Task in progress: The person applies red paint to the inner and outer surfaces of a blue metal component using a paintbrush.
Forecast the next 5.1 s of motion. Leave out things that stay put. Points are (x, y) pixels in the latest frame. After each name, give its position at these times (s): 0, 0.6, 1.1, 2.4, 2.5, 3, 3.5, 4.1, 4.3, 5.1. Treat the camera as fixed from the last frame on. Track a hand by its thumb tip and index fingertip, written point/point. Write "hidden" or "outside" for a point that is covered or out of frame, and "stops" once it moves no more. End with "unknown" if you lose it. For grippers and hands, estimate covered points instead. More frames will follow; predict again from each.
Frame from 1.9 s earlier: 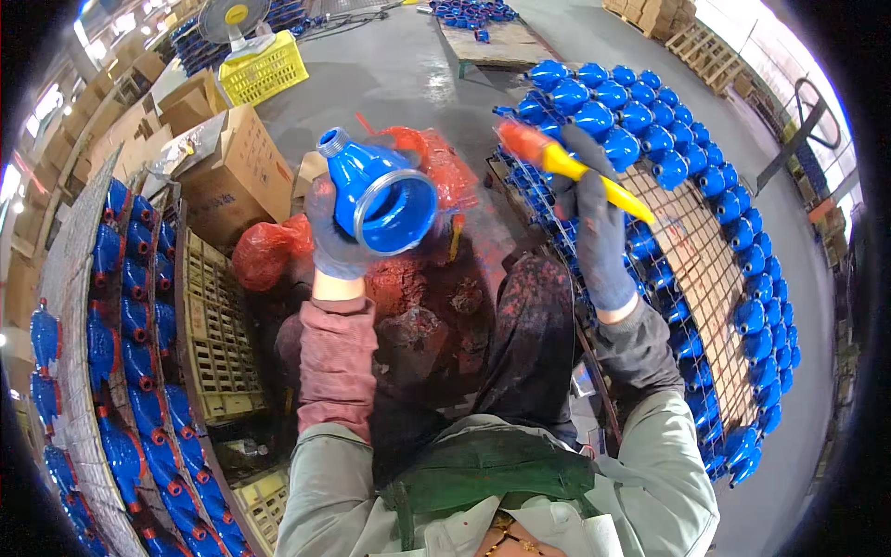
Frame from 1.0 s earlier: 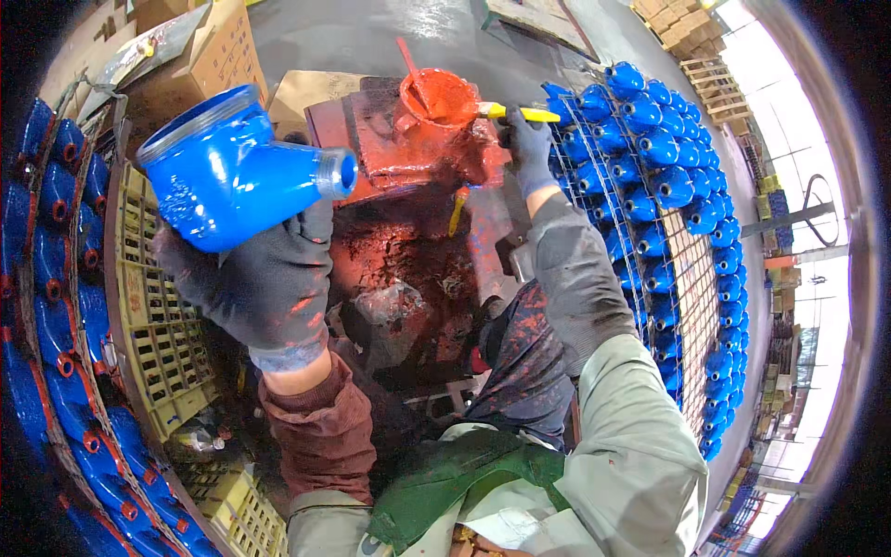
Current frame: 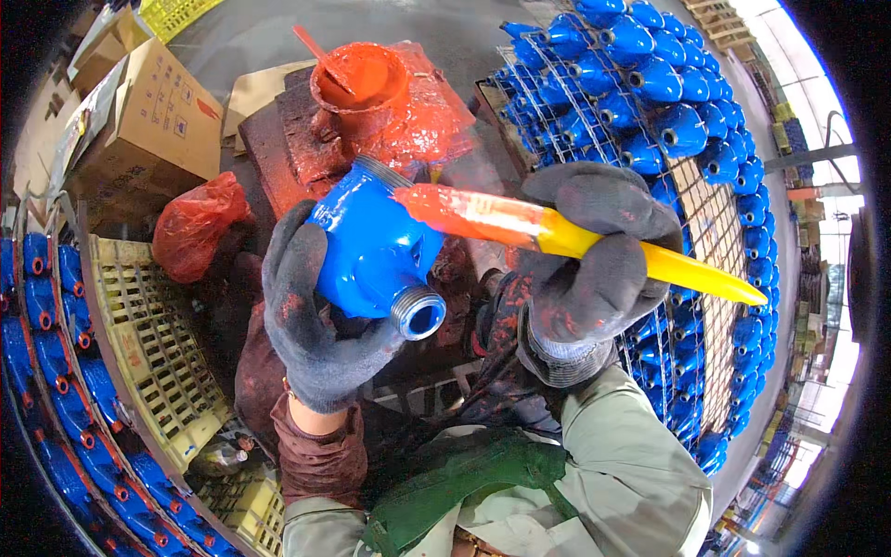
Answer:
yellow-handled paintbrush: (564, 237) (551, 235) (549, 208) (509, 125) (515, 130) (515, 143) (433, 140) (478, 135) (479, 133) (398, 156)
blue metal valve housing: (373, 248) (361, 239) (355, 245) (392, 237) (389, 209) (402, 219) (366, 230) (401, 216) (413, 226) (404, 263)
left hand: (414, 301)/(315, 238) (407, 305)/(294, 211) (248, 252)/(353, 195) (372, 223)/(372, 196) (423, 231)/(346, 174) (433, 244)/(365, 183) (316, 222)/(434, 193) (426, 236)/(376, 188) (434, 245)/(388, 185) (390, 214)/(483, 226)
right hand: (611, 269)/(570, 194) (595, 249)/(579, 195) (608, 206)/(559, 170) (538, 124)/(500, 104) (513, 125)/(503, 110) (486, 130)/(485, 123) (472, 129)/(437, 130) (479, 116)/(466, 117) (454, 133)/(459, 135) (464, 111)/(419, 140)

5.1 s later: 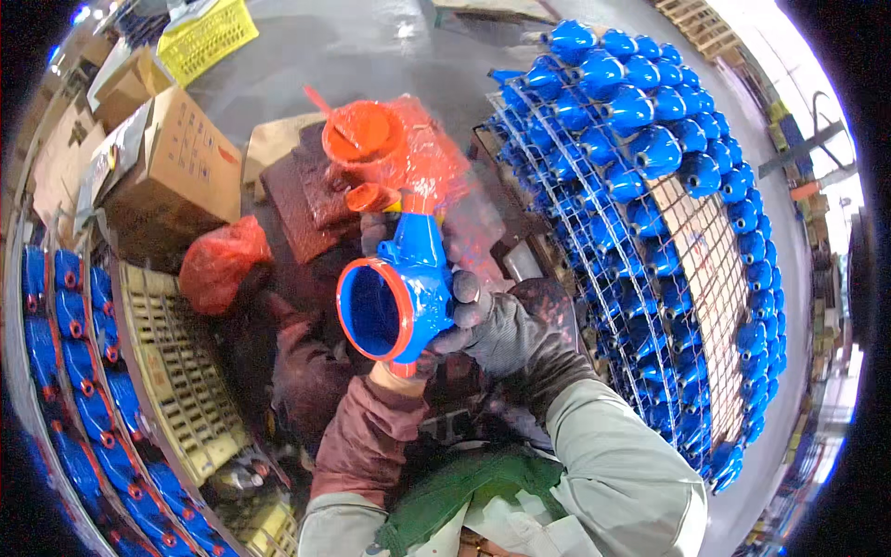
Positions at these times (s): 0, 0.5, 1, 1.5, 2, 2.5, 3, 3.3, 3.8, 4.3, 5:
yellow-handled paintbrush: (397, 202) (520, 249) (580, 397) (534, 386) (502, 336) (507, 333) (484, 357) (590, 340) (706, 200) (711, 196) (767, 219)
blue metal valve housing: (401, 290) (379, 263) (431, 420) (422, 420) (331, 493) hidden hidden hidden hidden hidden hidden
blue metal valve housing: (700, 175) (700, 175) (700, 175) (700, 175) (700, 175) (700, 175) (700, 175) (700, 175) (700, 175) (699, 177) (710, 223)
left hand: (390, 251)/(463, 256) (303, 273)/(389, 228) (429, 433)/(433, 457) (432, 454)/(378, 398) (307, 552)/(285, 451) unknown
right hand: (450, 160)/(413, 188) (549, 241)/(511, 248) (607, 387)/(582, 365) (556, 381)/(532, 367) (515, 326)/(492, 326) (517, 325)/(497, 324) (489, 356)/(472, 343) (578, 348)/(581, 318) (683, 212)/(699, 188) (677, 199)/(698, 180) (740, 216)/(758, 206)

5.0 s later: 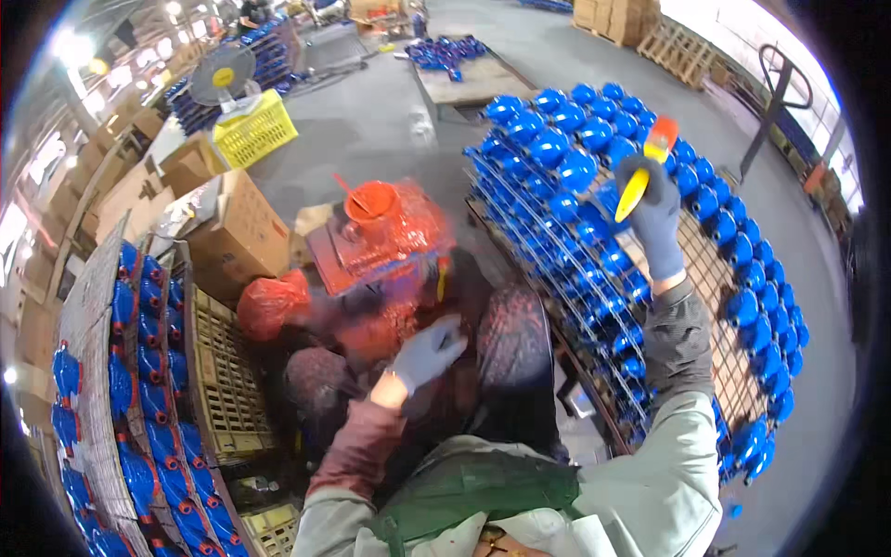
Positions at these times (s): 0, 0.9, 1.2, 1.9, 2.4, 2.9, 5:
yellow-handled paintbrush: (646, 167) (407, 199) (411, 195) (425, 198) (420, 216) (423, 221) (434, 201)
blue metal valve housing: (614, 199) (271, 263) (255, 254) (317, 245) (367, 244) (362, 237) (380, 255)
left hand: (462, 342)/(455, 319) (244, 279)/(253, 259) (232, 287)/(250, 251) (340, 269)/(303, 253) (396, 288)/(354, 244) (396, 275)/(340, 241) (389, 263)/(374, 255)
right hand: (624, 178)/(628, 161) (407, 198)/(406, 193) (406, 191)/(411, 189) (435, 188)/(430, 189) (426, 216)/(427, 209) (429, 220)/(432, 206) (439, 194)/(432, 189)

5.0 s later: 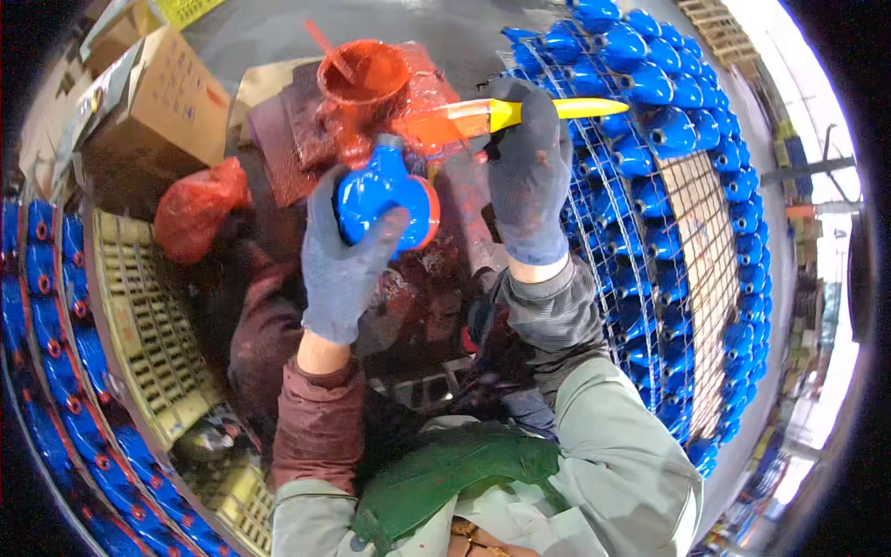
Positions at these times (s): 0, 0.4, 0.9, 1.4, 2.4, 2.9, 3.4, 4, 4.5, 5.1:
yellow-handled paintbrush: (504, 114) (493, 130) (436, 126) (484, 106) (430, 127) (493, 143) (586, 326) (513, 339) (492, 314) (523, 335)
blue metal valve housing: (383, 203) (399, 210) (359, 224) (390, 214) (383, 249) (381, 209) (409, 352) (364, 452) hidden hidden
left hand: (395, 213)/(358, 179) (428, 237)/(364, 167) (323, 192)/(408, 171) (342, 189)/(385, 173) (333, 224)/(404, 201) (303, 205)/(412, 174) (416, 373)/(378, 375) (389, 452)/(342, 479) unknown
right hand: (522, 107)/(503, 90) (460, 123)/(461, 119) (473, 113)/(440, 111) (530, 89)/(488, 83) (455, 125)/(410, 128) (522, 147)/(482, 149) (606, 335)/(578, 302) (525, 337)/(508, 322) (504, 306)/(483, 302) (520, 346)/(514, 318)

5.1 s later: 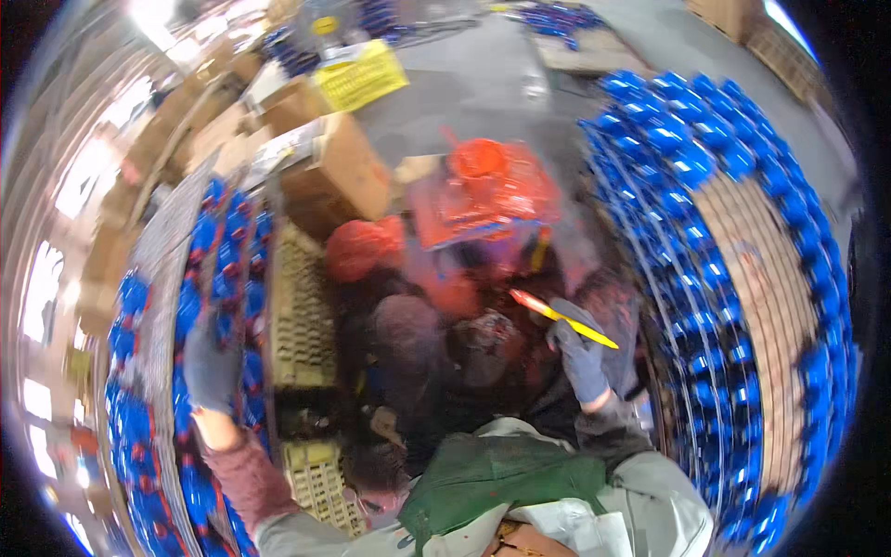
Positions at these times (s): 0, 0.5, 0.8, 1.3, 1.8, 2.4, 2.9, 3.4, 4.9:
yellow-handled paintbrush: (561, 317) (758, 364) (820, 370) (805, 353) (779, 335) (680, 289) (518, 176) (500, 161) (498, 186)
blue metal valve housing: (813, 370) (813, 370) (813, 370) (811, 351) (765, 335) (507, 259) (368, 222) (344, 213) (445, 211)
left hand: (236, 337)/(218, 308) (598, 382)/(619, 363) (591, 391)/(609, 378) (592, 388)/(612, 371) (618, 384)/(623, 364) (438, 232)/(509, 201) (329, 226)/(346, 205) (313, 237)/(334, 204) (473, 246)/(414, 199)
right hand: (558, 325)/(555, 304) (734, 374)/(753, 350) (793, 378)/(820, 357) (786, 363)/(802, 341) (773, 343)/(779, 331) (664, 301)/(669, 275) (520, 179)/(517, 171) (505, 152)/(509, 155) (501, 185)/(512, 174)

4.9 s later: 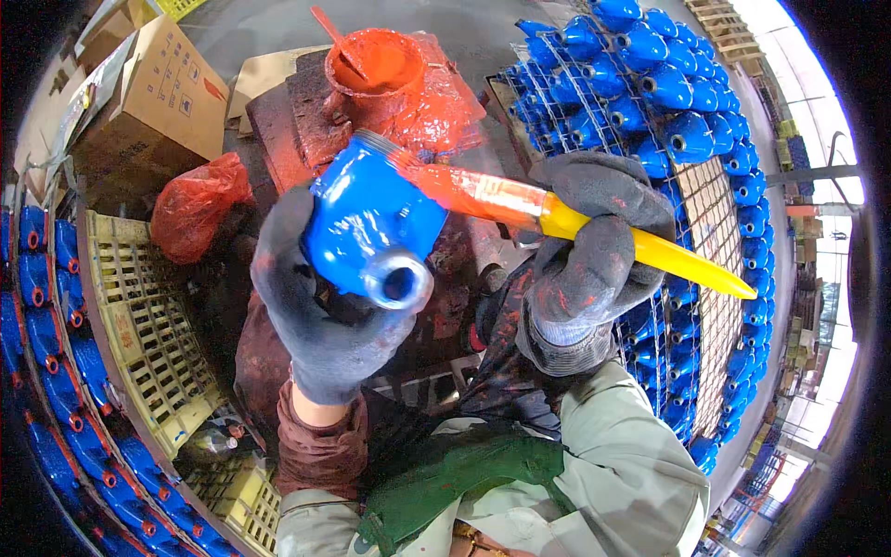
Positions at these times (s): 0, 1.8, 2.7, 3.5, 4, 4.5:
yellow-handled paintbrush: (561, 219) (524, 113) (490, 128) (489, 125) (513, 134) (389, 149)
blue metal valve housing: (373, 223) (413, 247) (387, 246) (410, 210) (421, 242) (398, 266)
left hand: (425, 276)/(294, 203) (331, 219)/(415, 193) (310, 221)/(377, 179) (435, 229)/(385, 182) (430, 234)/(390, 186) (398, 209)/(465, 206)
right hand: (600, 246)/(584, 183) (542, 117)/(510, 93) (522, 114)/(476, 115) (504, 100)/(479, 99) (503, 115)/(497, 125) (472, 119)/(413, 133)

